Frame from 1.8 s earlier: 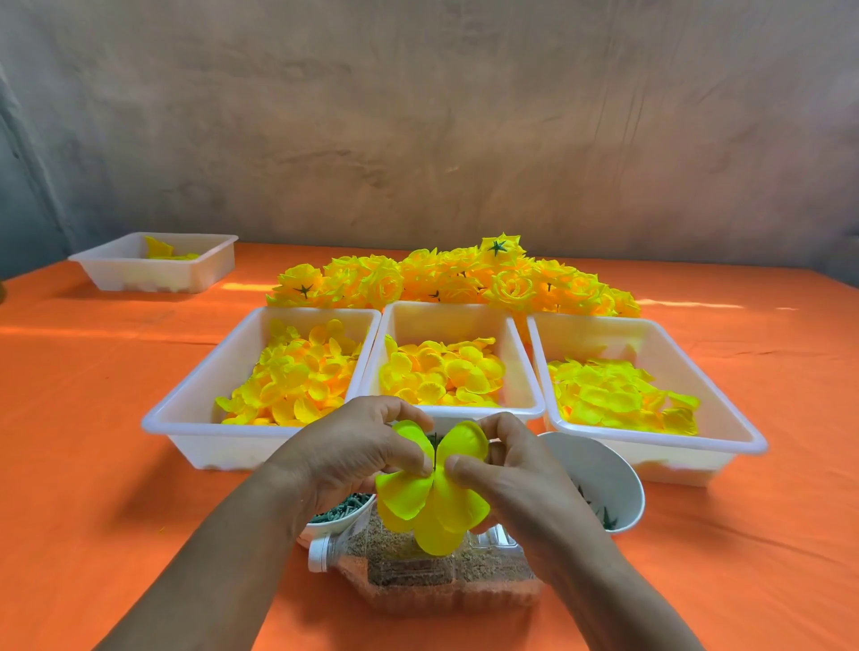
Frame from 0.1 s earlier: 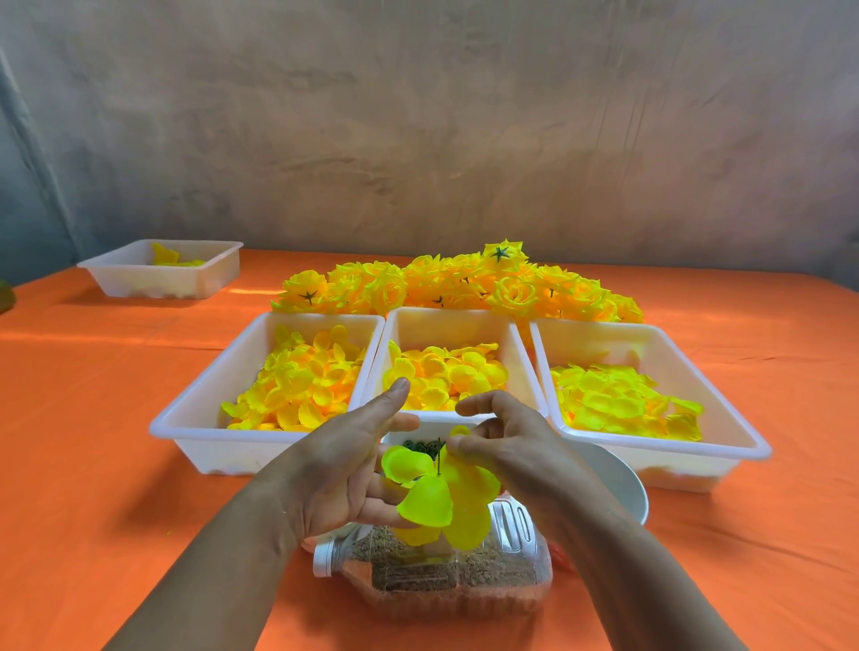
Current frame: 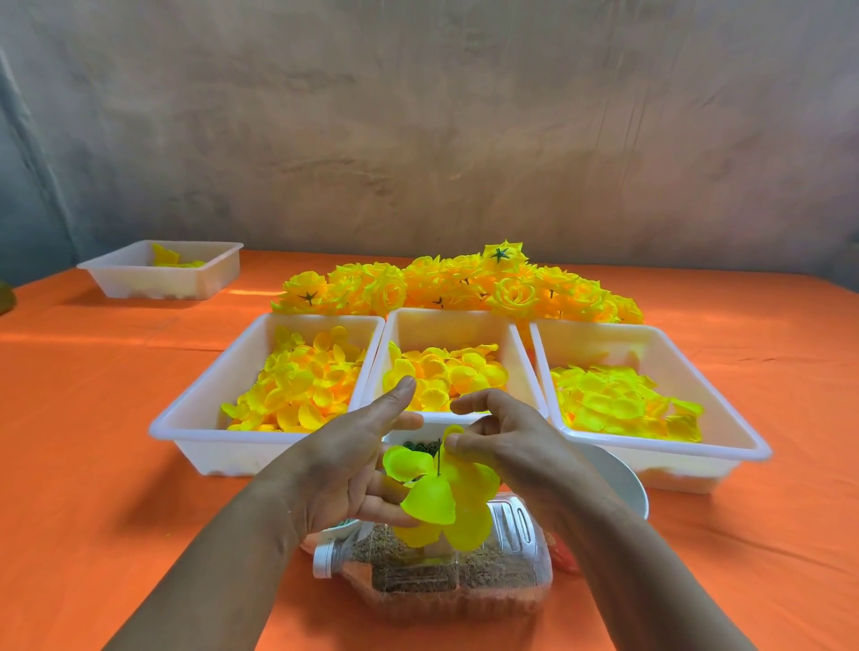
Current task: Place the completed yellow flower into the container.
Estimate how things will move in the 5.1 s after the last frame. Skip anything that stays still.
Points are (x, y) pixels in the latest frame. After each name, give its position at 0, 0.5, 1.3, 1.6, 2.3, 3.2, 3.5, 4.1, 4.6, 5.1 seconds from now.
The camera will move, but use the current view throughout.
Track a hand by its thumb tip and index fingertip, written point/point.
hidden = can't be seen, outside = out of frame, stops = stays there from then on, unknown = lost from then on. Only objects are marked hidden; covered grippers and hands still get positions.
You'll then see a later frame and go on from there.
yellow rounded petal layer: (439, 481) (438, 488) (437, 498) (437, 510) (434, 505) stops
yellow pointed petal layer: hidden hidden hidden hidden hidden hidden hidden (580, 326) (588, 309) (532, 334)
left hand: (418, 405)/(440, 425) (425, 485)/(449, 444) (475, 516)/(481, 461) (494, 528)/(487, 505) (473, 535)/(488, 462) (401, 395)/(394, 369) (398, 393)/(400, 369) (394, 393)/(398, 374) (395, 393)/(396, 377) (403, 364)/(390, 346)
right hand: (439, 436)/(445, 407) (433, 454)/(424, 425) (476, 412)/(464, 404) (484, 420)/(473, 416) (533, 403)/(522, 398) (575, 356)/(572, 351) (578, 376)/(573, 373) (590, 325)/(586, 317) (590, 314)/(588, 304) (536, 338)/(524, 326)

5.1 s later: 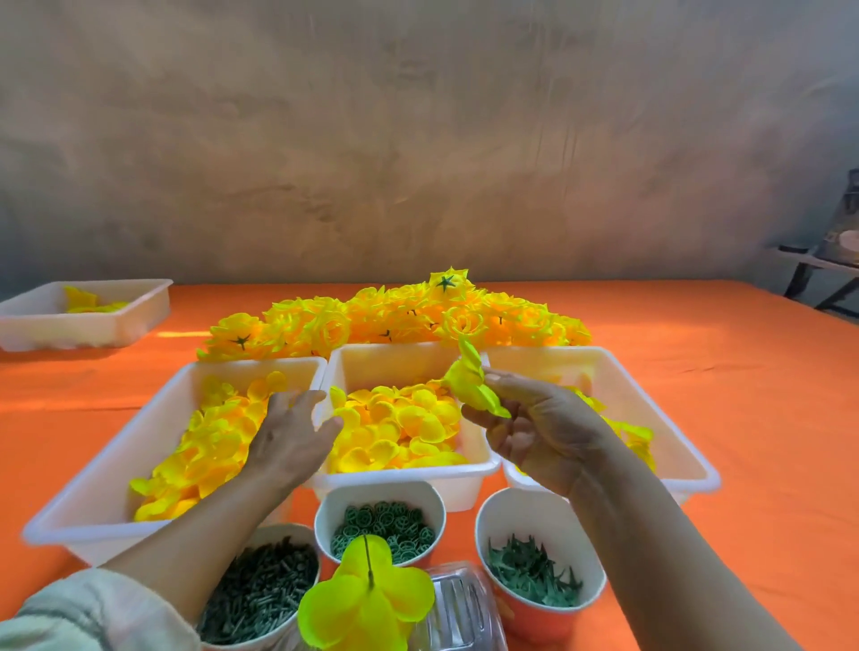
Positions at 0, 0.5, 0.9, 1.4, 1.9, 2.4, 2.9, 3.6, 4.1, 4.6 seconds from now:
yellow pointed petal layer: (472, 381) (418, 426) (411, 427) (416, 427) (381, 468) (375, 470) (374, 491) (371, 513) (366, 539) (362, 544)
left hand: (341, 415)/(328, 394) (404, 422)/(403, 423) (393, 425)/(389, 427) (396, 462)/(394, 453) (357, 409)/(375, 408) (361, 476)/(366, 397) (363, 494)/(362, 391) (355, 496)/(371, 483) (361, 534)/(374, 495) (365, 539)/(364, 505)
right hand: (478, 386)/(464, 373) (434, 386)/(394, 418) (406, 443)/(405, 436) (419, 425)/(406, 426) (404, 474)/(381, 450) (438, 412)/(424, 406) (371, 477)/(404, 397) (375, 489)/(393, 408) (372, 514)/(387, 430) (364, 515)/(384, 431)

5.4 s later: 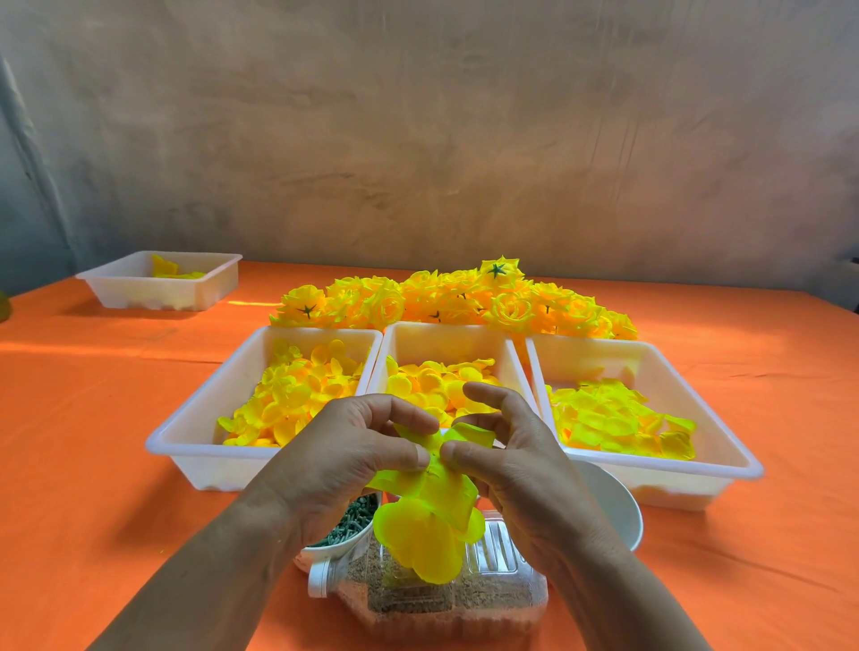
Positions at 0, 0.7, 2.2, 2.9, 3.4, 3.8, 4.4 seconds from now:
yellow pointed petal layer: (435, 467) (435, 468) (436, 484) (435, 503) (438, 508) (437, 508) (439, 524)
left hand: (440, 465)/(444, 429) (433, 466)/(446, 430) (435, 483)/(447, 441) (428, 503)/(440, 476) (435, 506)/(441, 481) (426, 432)/(440, 450) (461, 501)/(453, 470)
right hand: (438, 452)/(456, 385) (437, 454)/(458, 386) (438, 472)/(454, 401) (437, 484)/(445, 411) (441, 486)/(437, 420) (437, 478)/(430, 412) (442, 482)/(435, 421)

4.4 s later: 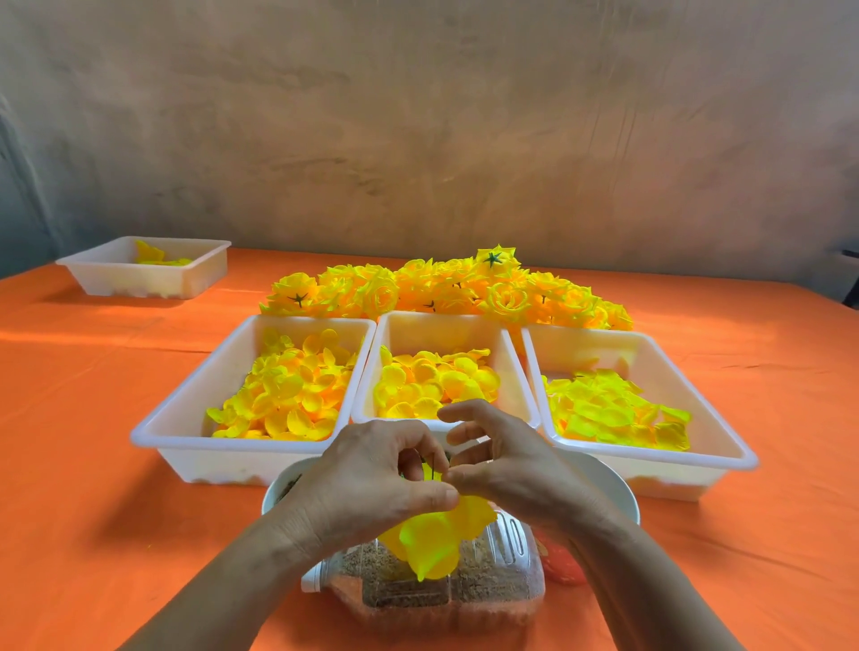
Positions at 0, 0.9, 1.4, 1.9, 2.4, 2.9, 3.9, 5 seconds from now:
yellow pointed petal layer: hidden hidden hidden hidden (573, 352) (587, 350) (482, 381) (460, 409)
left hand: (459, 495)/(451, 463) (424, 397)/(421, 391) (378, 395)/(383, 372) (379, 395)/(384, 373) (377, 395)/(382, 378) (378, 394)/(381, 380) (472, 379)/(467, 377) (456, 412)/(464, 388)
right hand: (439, 475)/(431, 413) (584, 397)/(584, 380) (612, 368)/(605, 355) (580, 381)/(597, 370) (574, 364)/(577, 343) (588, 361)/(572, 352) (483, 370)/(459, 393) (475, 402)/(456, 388)

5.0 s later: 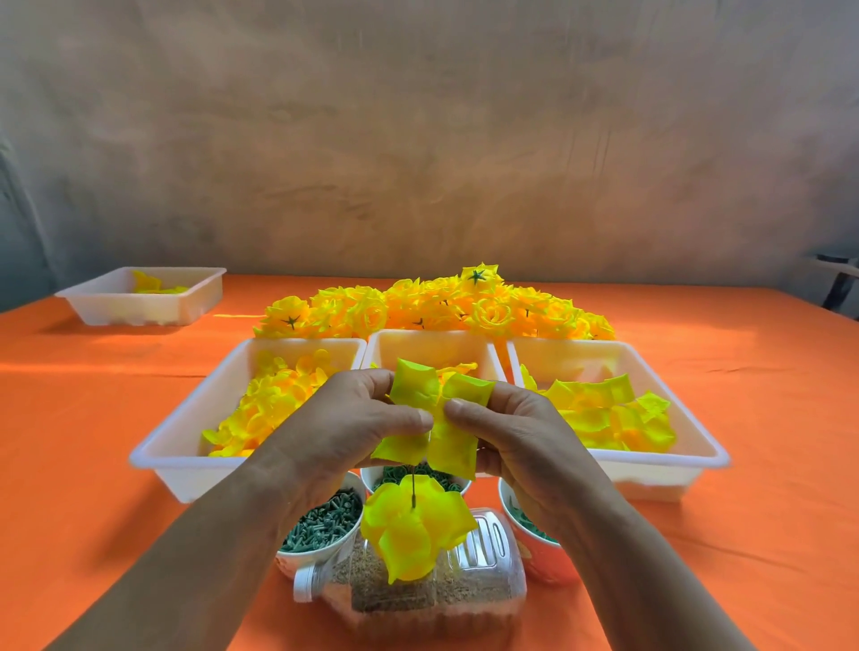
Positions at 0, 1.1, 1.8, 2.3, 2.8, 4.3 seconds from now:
yellow pointed petal layer: (435, 417) (412, 448) (411, 456) (413, 457) (413, 458) (413, 510)
left hand: (431, 420)/(440, 398) (403, 447)/(418, 423) (403, 456)/(418, 430) (404, 455)/(420, 428) (404, 457)/(420, 430) (402, 509)/(400, 484)
right hand: (447, 409)/(432, 398) (421, 436)/(410, 431) (419, 454)/(410, 439) (420, 451)/(409, 436) (420, 455)/(412, 439) (416, 493)/(436, 462)

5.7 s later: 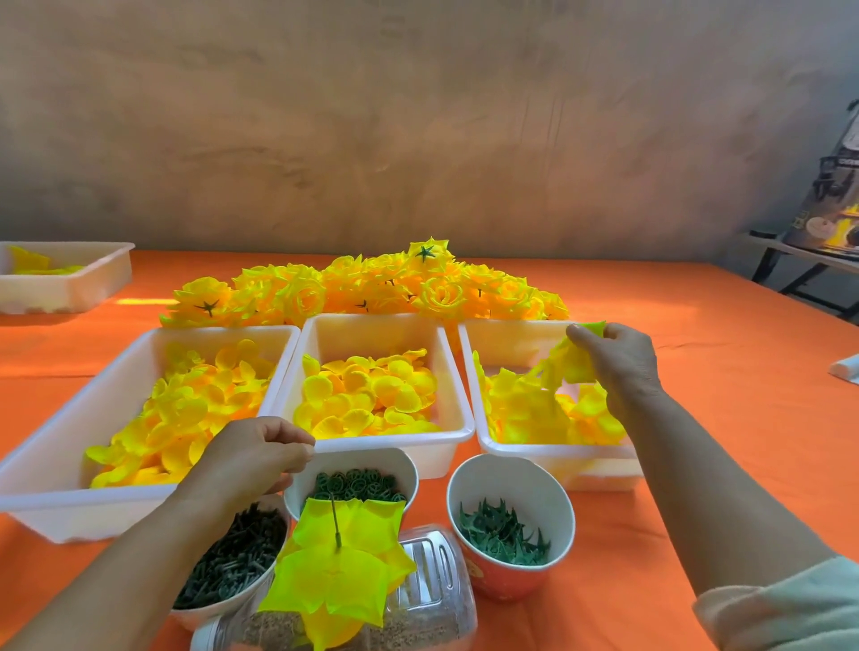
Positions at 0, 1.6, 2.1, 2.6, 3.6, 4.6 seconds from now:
yellow pointed petal layer: (570, 356) (303, 409) (343, 447) (355, 458) (354, 464) (330, 513)
left hand: (308, 452)/(312, 449) (279, 415)/(333, 413) (326, 439)/(344, 422) (313, 421)/(333, 423) (310, 424)/(334, 417) (327, 522)/(336, 459)

